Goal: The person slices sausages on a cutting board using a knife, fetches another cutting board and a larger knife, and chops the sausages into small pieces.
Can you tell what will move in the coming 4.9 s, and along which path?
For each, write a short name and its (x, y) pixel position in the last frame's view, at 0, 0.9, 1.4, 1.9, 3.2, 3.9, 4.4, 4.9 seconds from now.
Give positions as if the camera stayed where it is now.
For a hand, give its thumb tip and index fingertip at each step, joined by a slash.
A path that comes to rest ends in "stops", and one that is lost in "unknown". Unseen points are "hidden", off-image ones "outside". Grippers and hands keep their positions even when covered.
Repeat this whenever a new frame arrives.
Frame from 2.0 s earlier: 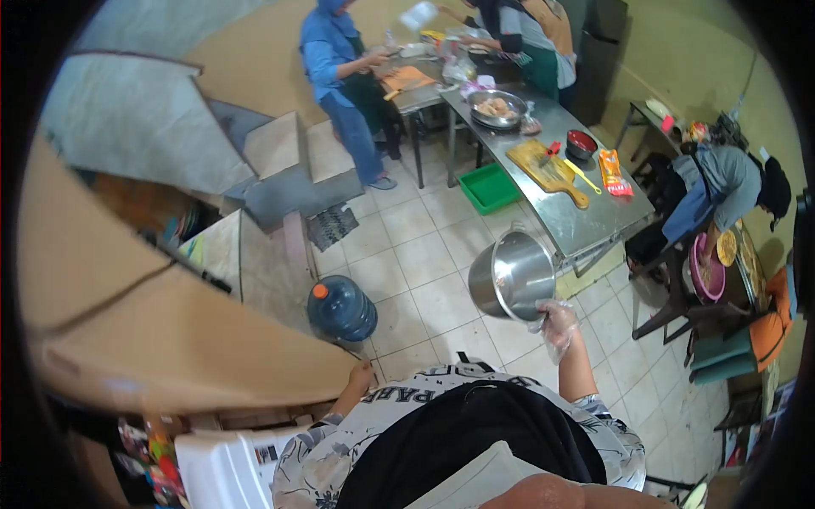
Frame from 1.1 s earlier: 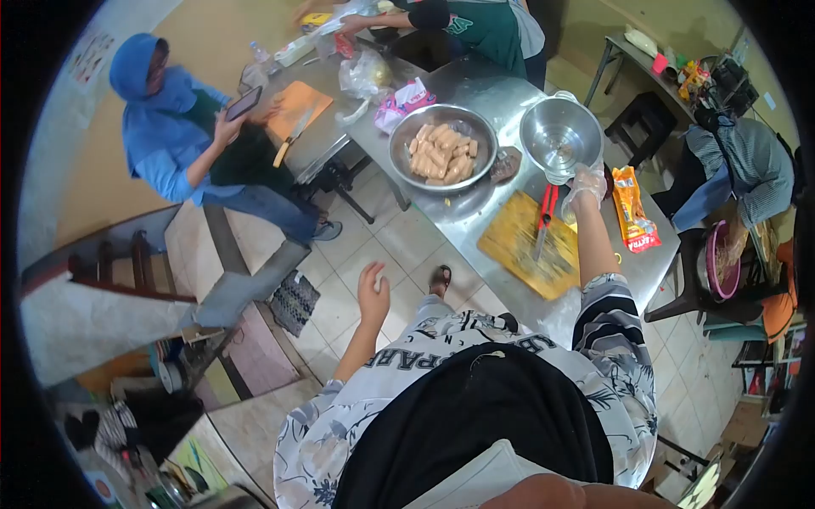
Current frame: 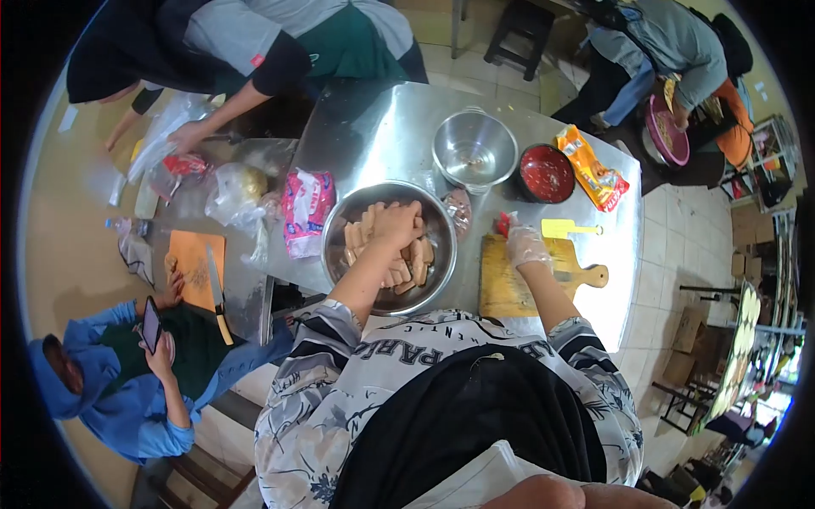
red-handled knife: (506, 227) (534, 275) (542, 286) (531, 295) (528, 294) (523, 290) (524, 304) (525, 295)
left hand: (421, 228)/(416, 216) (514, 271)/(506, 253) (523, 270)/(515, 263) (516, 267)/(511, 264) (518, 273)/(515, 271) stops
right hand: (514, 228)/(517, 226) (534, 292)/(536, 277) (555, 310)/(554, 295) (536, 327)/(544, 301) (532, 331)/(541, 301) (529, 327)/(535, 296) (528, 342)/(537, 313) (531, 332)/(539, 304)

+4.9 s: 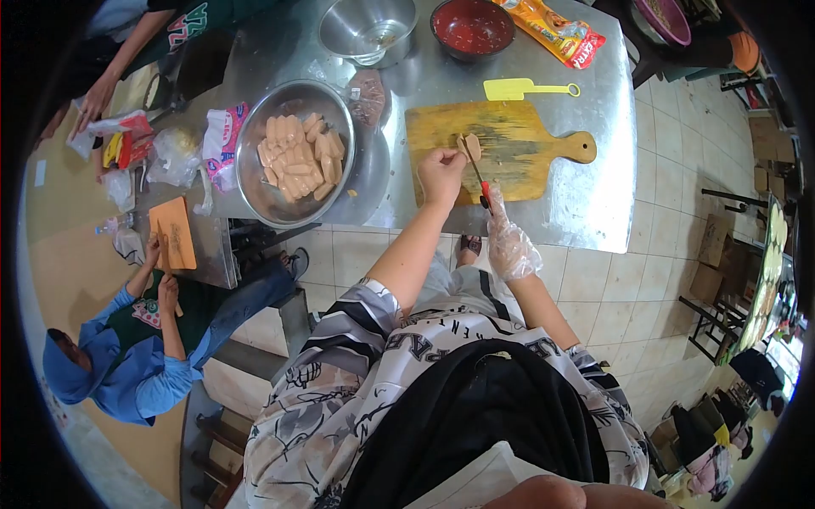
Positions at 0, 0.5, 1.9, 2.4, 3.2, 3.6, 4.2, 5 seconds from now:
red-handled knife: (481, 181) (472, 168) (490, 203) (511, 213) (520, 178) (506, 189) (495, 181) (478, 165)
peeled sausage piece: (469, 148) (470, 147) (473, 155) (469, 164) (517, 152) stops
peeled sausage piece: hidden hidden hidden hidden (315, 154) (419, 135) (467, 147) (466, 142)
left hand: (463, 154)/(459, 153) (462, 156)/(458, 154) (475, 177)/(470, 168) (404, 141)/(399, 131) (325, 158)/(317, 156) (421, 143)/(419, 129) (469, 148)/(460, 143) (468, 154)/(461, 152)
right hand: (496, 229)/(498, 188) (486, 217)/(485, 174) (501, 239)/(504, 206) (520, 250)/(520, 217) (520, 208)/(532, 175) (509, 221)/(517, 190) (499, 220)/(507, 186) (487, 209)/(491, 165)

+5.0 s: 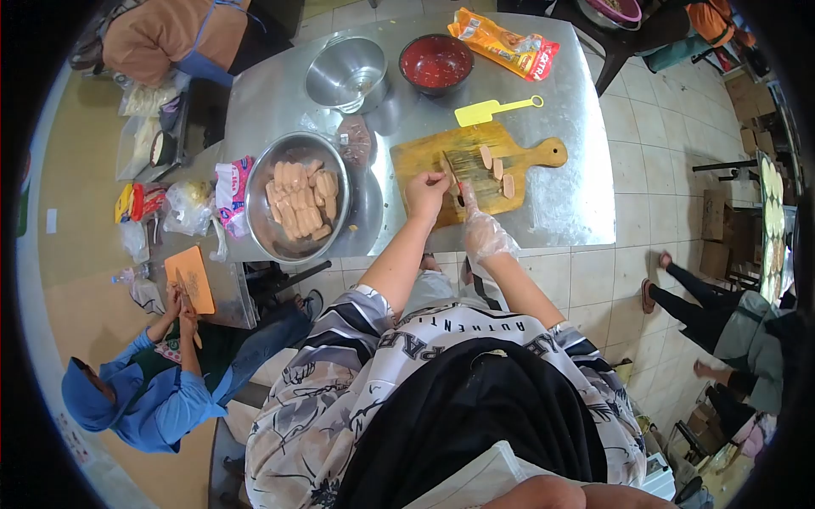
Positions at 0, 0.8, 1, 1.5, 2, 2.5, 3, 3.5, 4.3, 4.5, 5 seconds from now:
red-handled knife: (458, 186) (468, 199) (462, 192) (455, 184) (462, 207) (468, 204) (461, 195) (456, 189) (460, 195) (467, 211) (490, 228)
left hand: (449, 178)/(443, 177) (447, 180)/(444, 179) (447, 178)/(445, 178) (446, 179)/(445, 179) (449, 179)/(446, 178) (447, 179)/(446, 178) (447, 178)/(445, 178) (446, 180)/(445, 179) (446, 180)/(445, 179) (446, 179)/(445, 178) (399, 183)/(398, 170)
right hand: (473, 224)/(469, 184) (482, 240)/(480, 202) (474, 230)/(473, 193) (470, 224)/(465, 184) (475, 251)/(475, 210) (478, 244)/(479, 207) (473, 234)/(472, 195) (472, 232)/(467, 191) (474, 235)/(467, 196) (481, 248)/(475, 211) (498, 258)/(499, 228)

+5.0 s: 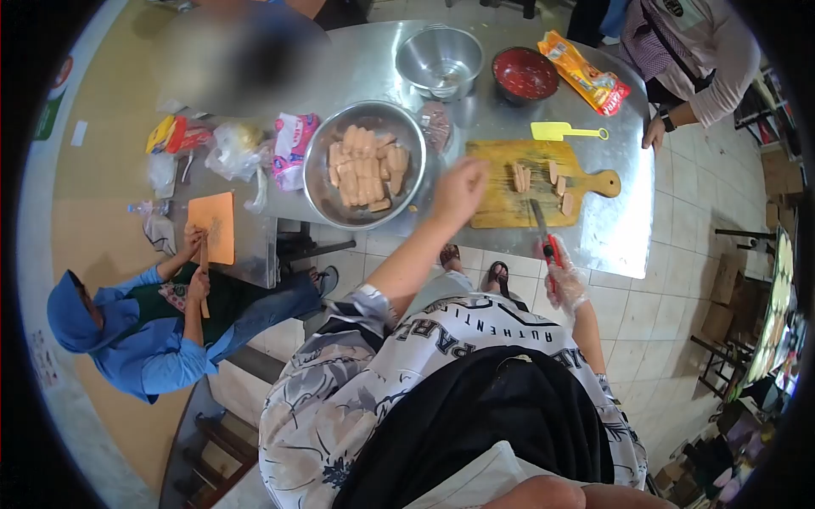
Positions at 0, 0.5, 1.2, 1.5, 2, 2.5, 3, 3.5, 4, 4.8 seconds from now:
red-handled knife: (546, 238) (504, 204) (557, 203) (549, 202) (538, 207) (537, 196) (541, 221) (537, 202) (534, 198) (539, 203)
peeled sausage piece: (560, 186) (560, 186) (581, 175) (595, 172) stops
peeled sausage piece: (521, 178) (521, 178) (564, 177) (571, 174) stops
peeled sausage piece: hidden hidden (395, 108) (522, 173) (526, 177) stops
left hand: (480, 175)/(481, 163) (388, 151)/(392, 137) (398, 116)/(396, 102) (518, 174)/(517, 153) (521, 178)/(517, 171) (523, 179)/(516, 172) (522, 179)/(516, 175) (521, 179)/(520, 180) stops
right hand: (549, 268)/(553, 240) (511, 236)/(516, 211) (554, 234)/(562, 212) (548, 232)/(557, 211) (536, 240)/(544, 215) (538, 229)/(542, 198) (544, 258)/(548, 227) (539, 238)/(543, 207) (535, 233)/(539, 201) (540, 236)/(548, 208)

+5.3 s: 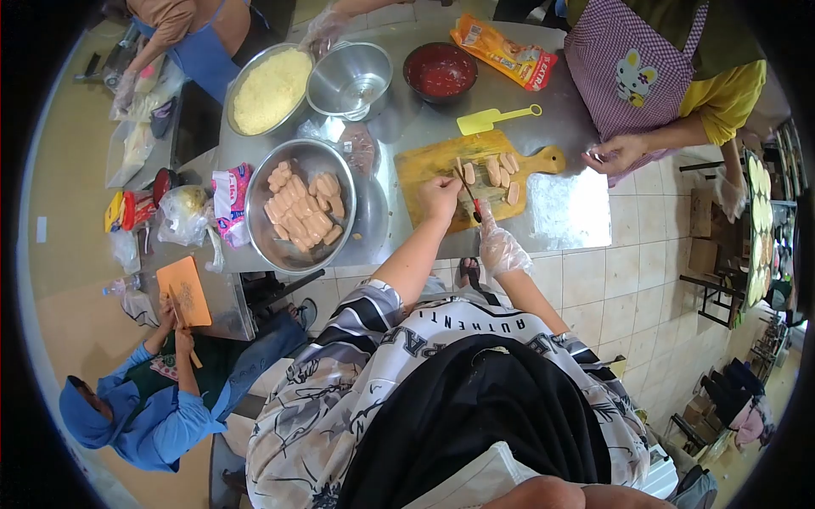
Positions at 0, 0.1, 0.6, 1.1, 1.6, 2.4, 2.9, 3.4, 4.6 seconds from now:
red-handled knife: (471, 196) (471, 196) (466, 193) (466, 201) (511, 219) (451, 152) (458, 163) (466, 167) (466, 167)
peeled sausage piece: (462, 176) (462, 176) (463, 173) (465, 175) (471, 174) (489, 149) stops
left hand: (457, 182)/(457, 185) (456, 182)/(456, 185) (456, 183)/(455, 185) (457, 185)/(454, 185) (464, 180)/(461, 176) (368, 261)/(368, 252) (329, 204)/(317, 185) (340, 198)/(335, 182) (341, 191)/(336, 173)
right hand: (487, 236)/(484, 201) (487, 236)/(484, 201) (481, 228)/(476, 192) (485, 238)/(478, 203) (521, 251)/(520, 222) (476, 186)/(460, 155) (483, 196)/(481, 167) (458, 238)/(452, 225) (340, 297)/(363, 291)

